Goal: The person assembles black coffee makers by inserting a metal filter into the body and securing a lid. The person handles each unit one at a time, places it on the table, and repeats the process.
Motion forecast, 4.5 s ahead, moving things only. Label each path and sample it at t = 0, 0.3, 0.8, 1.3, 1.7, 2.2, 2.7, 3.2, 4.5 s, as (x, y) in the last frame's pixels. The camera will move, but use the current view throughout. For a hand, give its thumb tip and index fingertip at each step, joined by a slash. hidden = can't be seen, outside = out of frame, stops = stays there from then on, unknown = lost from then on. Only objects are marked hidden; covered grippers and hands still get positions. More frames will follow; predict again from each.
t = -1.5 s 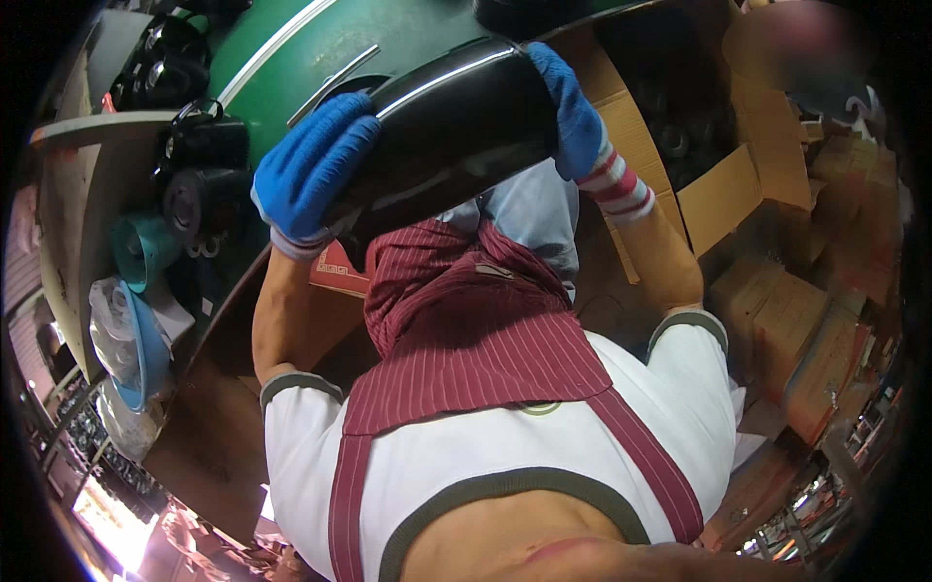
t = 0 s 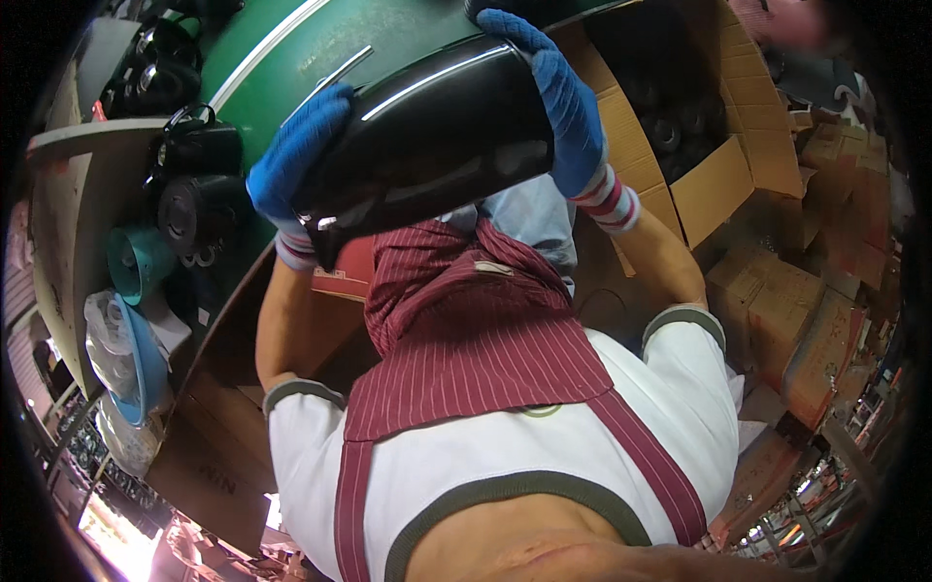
glossy black coffee pot: (434, 138) (463, 147) (442, 138) (433, 154) (418, 152) (437, 147) (522, 126) (566, 128) (488, 197)
left hand: (355, 136)/(338, 96) (395, 187)/(421, 157) (374, 145)/(359, 104) (393, 182)/(362, 117) (375, 194)/(366, 150) (357, 184)/(338, 121) (476, 174)/(462, 63) (548, 186)/(528, 77) (377, 98)/(347, 68)
right hand: (558, 63)/(496, 15) (530, 66)/(494, 43) (553, 88)/(509, 24) (517, 106)/(484, 44) (527, 231)/(501, 63) (578, 122)/(547, 54) (569, 139)/(564, 94) (599, 137)/(563, 101) (494, 223)/(473, 154)

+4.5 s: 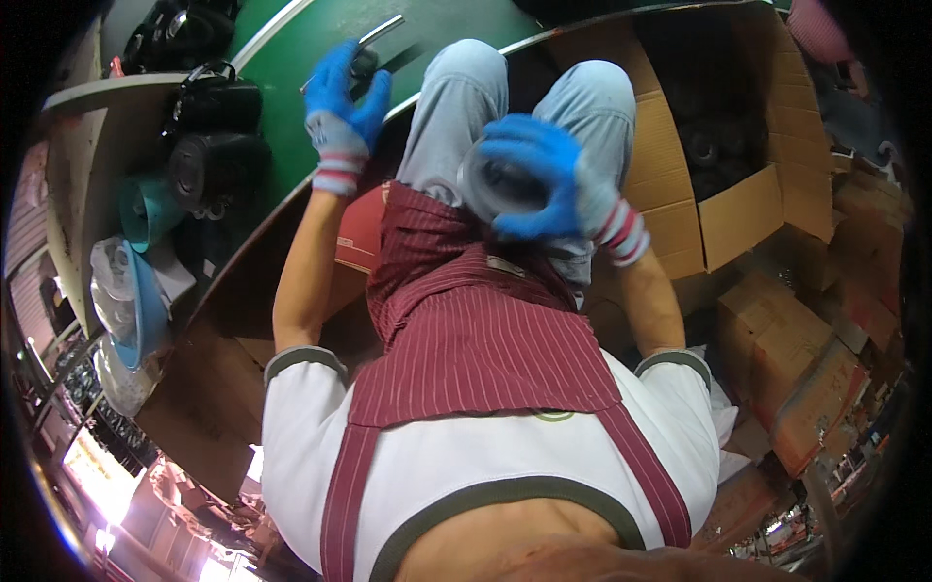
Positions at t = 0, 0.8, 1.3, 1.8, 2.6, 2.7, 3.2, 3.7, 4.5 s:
glossy black coffee pot: (498, 186) (497, 222) stops
metal T-handle wrench: (357, 55) (506, 128) (496, 172) (510, 183) (515, 131) (476, 171) (540, 158) (548, 198) (527, 147)
left hand: (389, 74)/(357, 42) (490, 164)/(477, 108) (495, 109)/(501, 102) (571, 126)/(550, 136) (609, 117)/(611, 91) (586, 124)/(583, 94) (526, 177)/(502, 146) (612, 132)/(627, 128) (526, 166)/(517, 126)
right hand: (501, 216)/(483, 142) (535, 63)/(502, 46) (573, 211)/(568, 232) (519, 309)/(558, 300) (439, 200)/(409, 172) (465, 183)/(440, 146) (596, 89)/(585, 129) (526, 322)/(561, 315) (600, 69)/(562, 59)

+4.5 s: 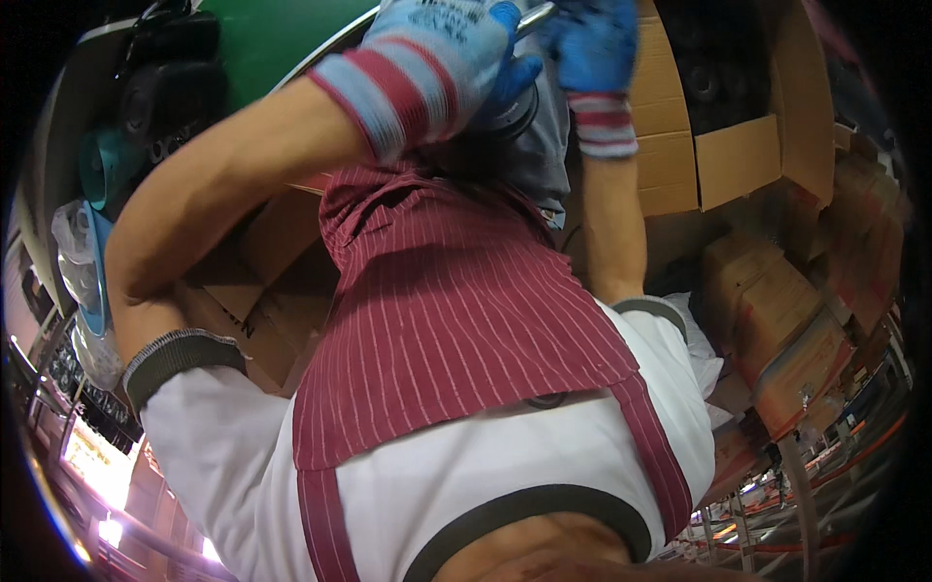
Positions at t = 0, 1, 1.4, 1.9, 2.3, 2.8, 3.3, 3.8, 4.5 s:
glossy black coffee pot: (492, 128) (492, 128) (492, 128) (492, 128) (492, 128) (492, 128) (492, 128) (455, 97) (435, 161)
metal T-handle wrench: (517, 29) (489, 85) (469, 70) (475, 62) (483, 56) (371, 16) outside outside outside
left hand: (515, 58)/(507, 18) (488, 51)/(458, 32) outside/(505, 9) outside/(585, 30) outside outside outside outside/(263, 10) (429, 180)/(438, 104)
right hand: outside (560, 157)/(572, 164) (473, 242)/(532, 225) (444, 235)/(415, 214) (723, 124)/(657, 50) (629, 104)/(593, 66) (552, 92)/(546, 72) (483, 109)/(516, 67) (438, 204)/(485, 116)

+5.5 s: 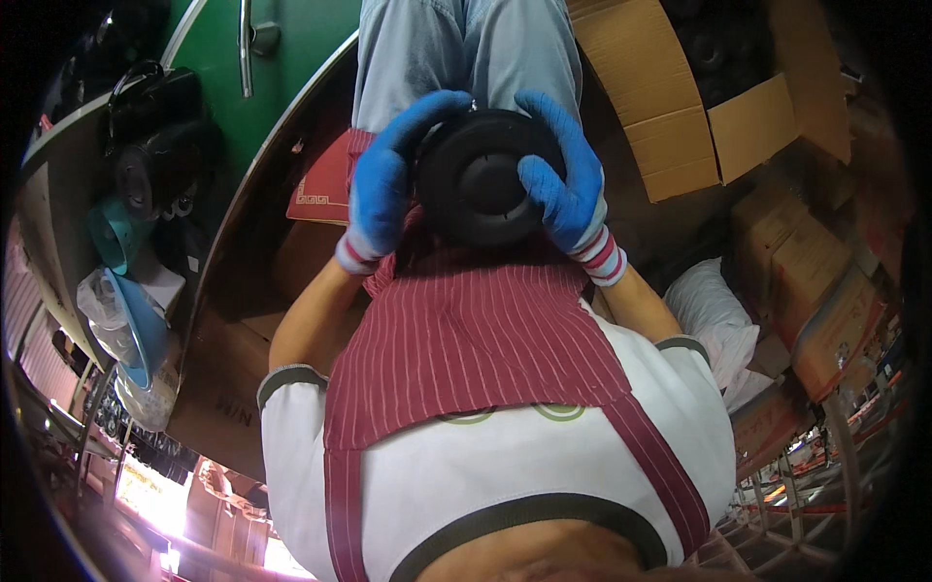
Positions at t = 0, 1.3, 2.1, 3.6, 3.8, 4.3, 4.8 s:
glossy black coffee pot: (485, 178) (171, 32) (142, 29) (160, 34) stops
glossy black coffee pot: hidden hidden hidden (352, 22) (359, 29) (400, 24) (384, 7)
left hand: (399, 148)/(440, 94) (196, 34)/(137, 29) (179, 33)/(132, 25) (396, 69)/(389, 17) (392, 79)/(401, 25) (386, 96)/(389, 36) (344, 95)/(340, 44)

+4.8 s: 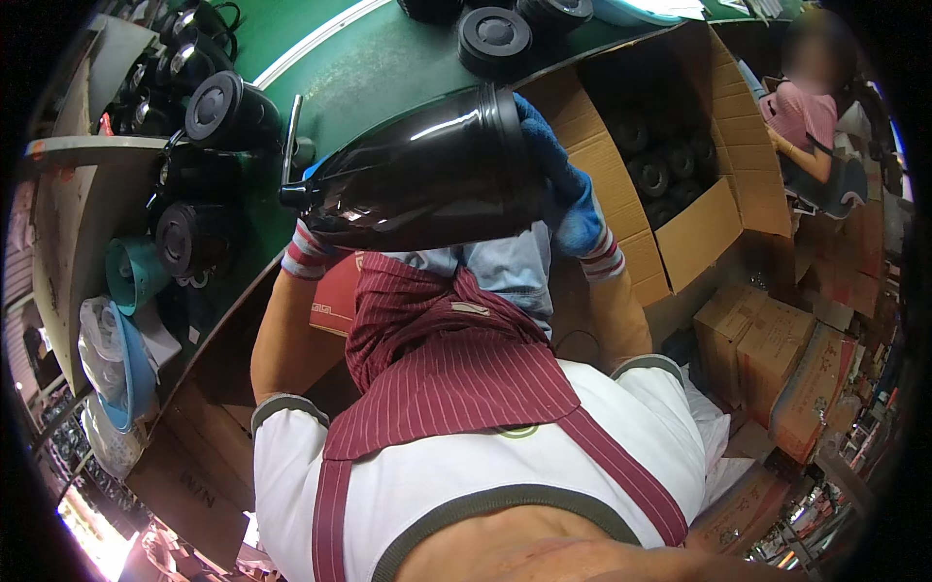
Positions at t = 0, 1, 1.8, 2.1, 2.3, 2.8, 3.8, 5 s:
glossy black coffee pot: (419, 175) (414, 185) (429, 197) (445, 197) (454, 190) (429, 199) (411, 194) (454, 213)
round black screw-on lid: (520, 157) (517, 158) (544, 175) (554, 167) (554, 176) (551, 213) hidden hidden
left hand: (365, 222)/(367, 179) (342, 202)/(327, 147) (354, 184)/(340, 151) (348, 186)/(351, 148) (369, 191)/(367, 149) (357, 192)/(354, 156) (349, 205)/(341, 170) (377, 193)/(389, 150)
right hand: (534, 247)/(518, 128) (529, 193)/(528, 108) (570, 197)/(542, 95) (542, 172)/(531, 95) (559, 154)/(539, 96) (545, 234)/(558, 115) unknown

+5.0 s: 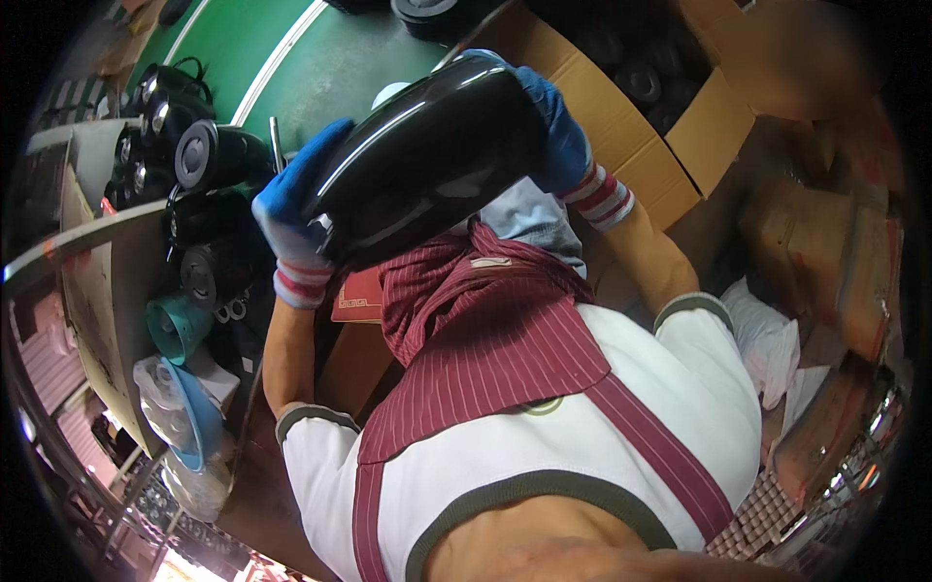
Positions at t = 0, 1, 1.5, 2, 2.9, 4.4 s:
metal T-handle wrench: (277, 148) (282, 160) (455, 158) (456, 182) (446, 186) (491, 188)
glossy black coffee pot: (430, 160) (446, 212) (472, 213) stops
round black screw-on lid: hidden (433, 202) (463, 188) (463, 188) (455, 204) (479, 201)
left hand: (349, 163)/(345, 122) (306, 155)/(273, 167) (449, 189)/(438, 148) (428, 169)/(425, 147) (556, 104)/(572, 123) (549, 112)/(565, 100)
right hand: (522, 118)/(501, 75) (453, 215)/(417, 178) (536, 64)/(480, 59) (513, 128)/(489, 142) (469, 312)/(470, 297) (465, 326)/(510, 302)

